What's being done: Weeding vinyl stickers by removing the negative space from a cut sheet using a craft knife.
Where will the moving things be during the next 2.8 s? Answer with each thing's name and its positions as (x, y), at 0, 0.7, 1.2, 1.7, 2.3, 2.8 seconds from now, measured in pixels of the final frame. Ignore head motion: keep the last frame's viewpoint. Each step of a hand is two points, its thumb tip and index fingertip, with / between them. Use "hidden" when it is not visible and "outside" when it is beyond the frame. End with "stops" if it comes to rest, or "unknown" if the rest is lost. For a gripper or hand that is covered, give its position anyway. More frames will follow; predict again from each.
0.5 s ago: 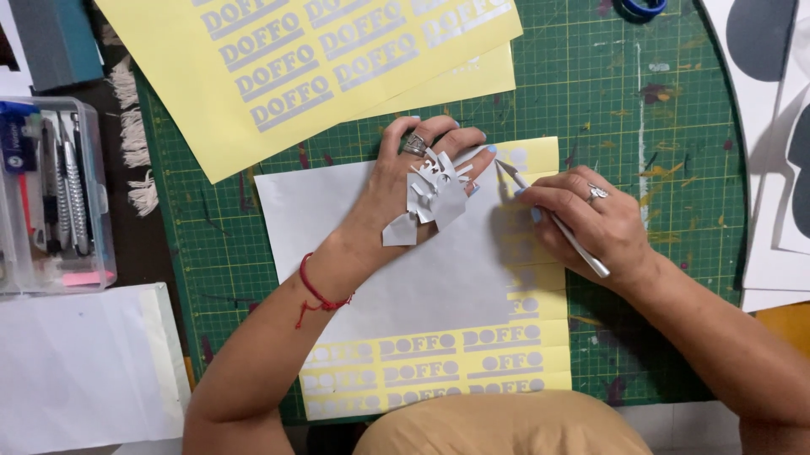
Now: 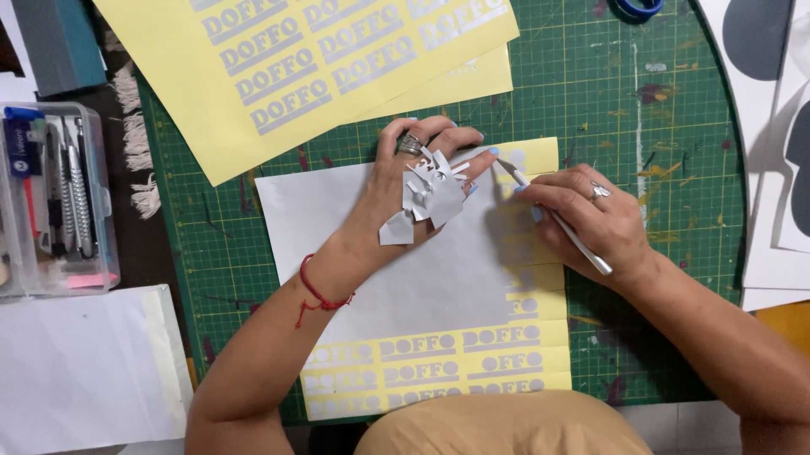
silver craft knife: (556, 219) (548, 236) (601, 211) (547, 223) (454, 233) (637, 364)
clump of grey vinyl scraps: (428, 196) (409, 194) (399, 184) (430, 236) (430, 214) (438, 238)
left hand: (472, 175)/(497, 153) (471, 171)/(469, 173) (471, 170)/(473, 139) (499, 197)/(468, 200) (457, 182)/(454, 173) (481, 271)/(500, 219)
right hand: (543, 204)/(523, 193) (537, 227)/(518, 215) (590, 206)/(568, 187) (496, 234)/(512, 219) (463, 235)/(447, 239) (626, 427)/(598, 320)

